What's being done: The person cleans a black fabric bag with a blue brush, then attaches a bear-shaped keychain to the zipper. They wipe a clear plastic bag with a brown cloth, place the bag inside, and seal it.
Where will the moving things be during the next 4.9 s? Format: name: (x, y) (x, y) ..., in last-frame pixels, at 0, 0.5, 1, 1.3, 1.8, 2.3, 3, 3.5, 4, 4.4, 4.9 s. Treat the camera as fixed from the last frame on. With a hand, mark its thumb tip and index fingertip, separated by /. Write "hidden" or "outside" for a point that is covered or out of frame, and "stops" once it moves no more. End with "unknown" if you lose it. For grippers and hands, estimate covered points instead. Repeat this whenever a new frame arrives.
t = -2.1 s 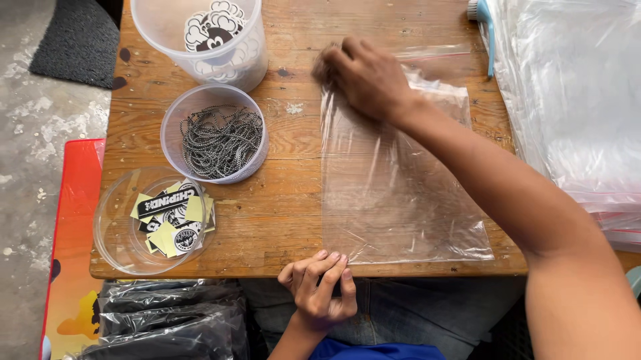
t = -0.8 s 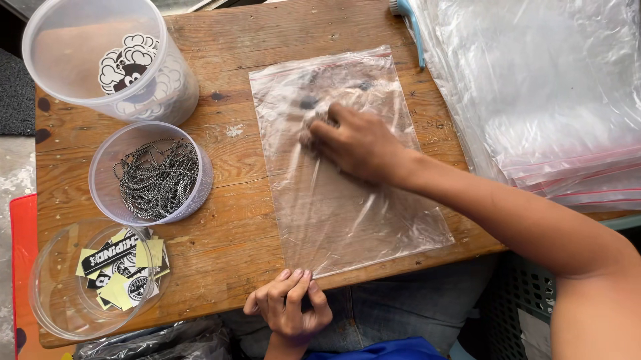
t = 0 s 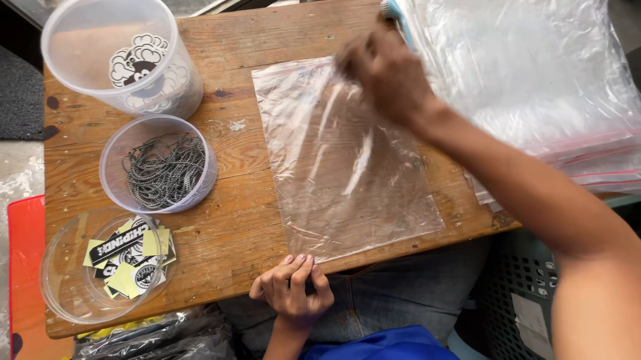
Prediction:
brown cloth: (349, 62) (326, 200) (403, 104) (347, 181) (400, 184) (340, 216) (268, 204) (250, 88) (259, 159) (297, 197) (281, 218)
left hand: (312, 267)/(313, 263) (313, 263)/(312, 263) (312, 265)/(313, 266) (312, 264)/(313, 265) (313, 263)/(314, 264) (319, 279)/(314, 262) (315, 277)/(307, 270) (308, 265)/(308, 263) (308, 263)/(308, 265) (307, 261)/(308, 264) (262, 257)/(256, 191)
right hand: (350, 70)/(354, 61) (327, 214)/(320, 204) (405, 115)/(396, 107) (345, 183)/(350, 171) (397, 195)/(402, 186) (352, 224)/(354, 213) (274, 208)/(271, 201) (247, 85)/(256, 84) (270, 158)/(267, 150) (299, 208)/(300, 202) (288, 211)/(286, 202)

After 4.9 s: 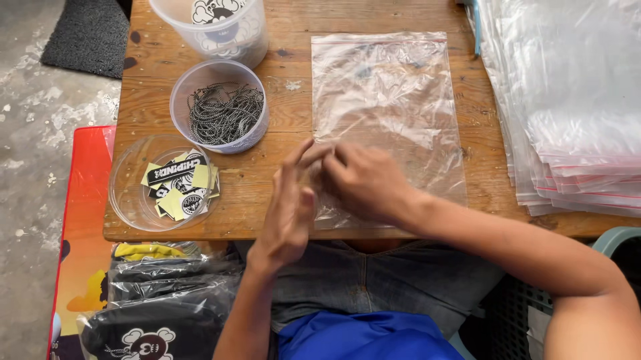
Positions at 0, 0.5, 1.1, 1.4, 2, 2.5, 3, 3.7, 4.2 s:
clear plastic zip bag: (387, 128) (387, 128) (387, 128) (387, 128) (387, 128) (396, 135) (358, 70) (384, 154) (394, 134)
brown cloth: (322, 178) (336, 252) (434, 128) (462, 136) (517, 177) (595, 188) (573, 185) (452, 188) (451, 137)
left hand: (314, 195)/(313, 140) (339, 198)/(347, 157) (371, 218)/(368, 196) (373, 219)/(370, 198) (453, 245)/(456, 206) (459, 208)/(453, 207) (246, 40)/(265, 14) (302, 212)/(301, 213) (345, 231)/(327, 227)
right hand: (330, 173)/(330, 164) (340, 244)/(341, 234) (432, 132)/(438, 125) (467, 139)/(467, 128) (509, 184)/(525, 173) (592, 186)/(621, 179) (579, 180)/(603, 174) (440, 202)/(453, 177) (447, 153)/(462, 134)

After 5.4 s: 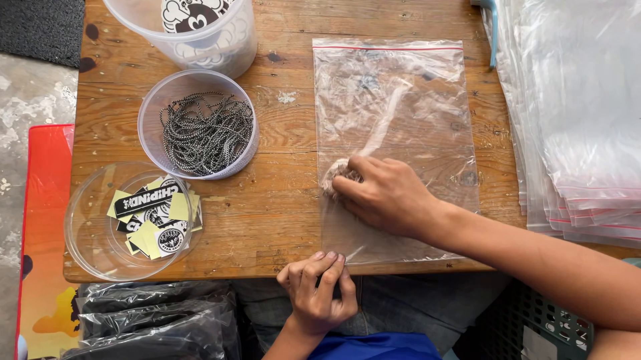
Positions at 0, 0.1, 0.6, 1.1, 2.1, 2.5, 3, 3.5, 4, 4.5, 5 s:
brown cloth: (339, 178) (340, 172) (344, 133) (346, 188) (346, 215) (335, 132) (313, 138) (313, 182) (348, 35) (328, 137) (366, 93)
right hand: (341, 191)/(346, 187) (342, 179)/(347, 175) (348, 137)/(358, 132) (346, 201)/(350, 196) (348, 227)/(349, 219) (333, 138)/(335, 132) (319, 150)/(324, 136) (313, 190)/(323, 181) (350, 34)/(359, 25) (334, 140)/(335, 126) (365, 92)/(377, 84)

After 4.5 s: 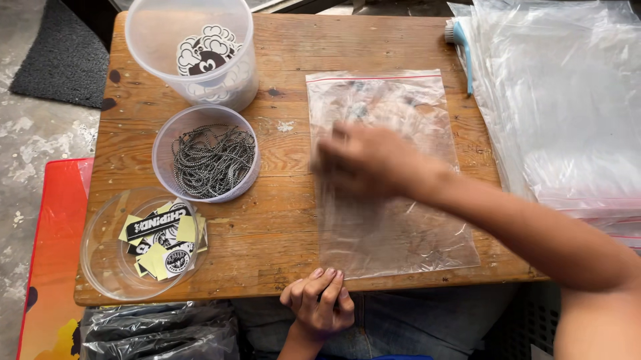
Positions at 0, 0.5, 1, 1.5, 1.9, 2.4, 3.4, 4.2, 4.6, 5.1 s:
brown cloth: (322, 160) (357, 119) (351, 143) (350, 96) (307, 203) (320, 78) (314, 165) (439, 66) (375, 221) (411, 198)
right hand: (329, 162)/(329, 150) (356, 119)/(366, 111) (356, 155)/(363, 141) (352, 105)/(358, 96) (310, 211)/(315, 200) (318, 76)/(322, 72) (314, 163)/(325, 147) (436, 64)/(437, 60) (363, 224)/(359, 213) (388, 208)/(390, 201)

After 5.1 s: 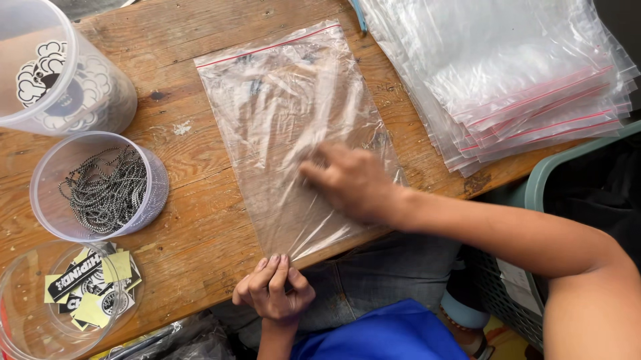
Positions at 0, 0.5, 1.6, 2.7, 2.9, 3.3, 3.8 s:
clear plastic zip bag: (301, 140) (303, 142) (302, 141) (297, 138) (303, 142) (307, 143) (310, 150)
brown cloth: (312, 165) (334, 123) (265, 230) (232, 145) (256, 88) (319, 14) (499, 37)
right hand: (308, 180)/(307, 172) (342, 138)/(333, 134) (274, 232)/(264, 220) (228, 136)/(230, 124) (249, 95)/(257, 85) (313, 21)/(323, 1) (417, 146)/(425, 90)

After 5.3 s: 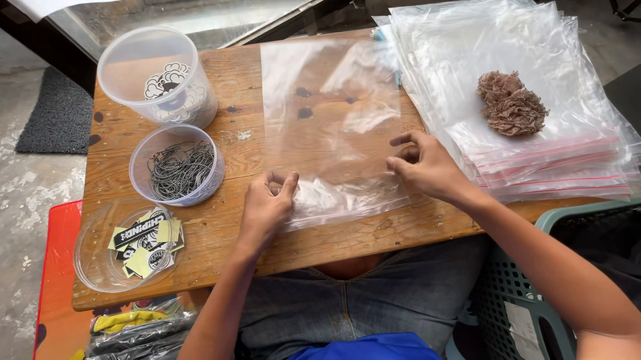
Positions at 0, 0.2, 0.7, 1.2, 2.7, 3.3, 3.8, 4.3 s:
black fabric bag with keychain: (628, 331) (628, 331) (628, 331) (636, 341) (435, 253) (438, 216) (435, 235) (418, 264)
left hand: (295, 176)/(295, 185) (293, 192)/(288, 190) (393, 204)/(380, 186) (607, 303)/(588, 275) (398, 204)/(364, 180) (325, 225)/(322, 202) (313, 211)/(314, 206) (330, 181)/(329, 182)
right hand: (391, 160)/(392, 141) (395, 142)/(396, 127) (514, 193)/(511, 180) outside (471, 327)/(456, 286) (503, 324)/(493, 299) (502, 328)/(511, 350) (493, 346)/(488, 302)

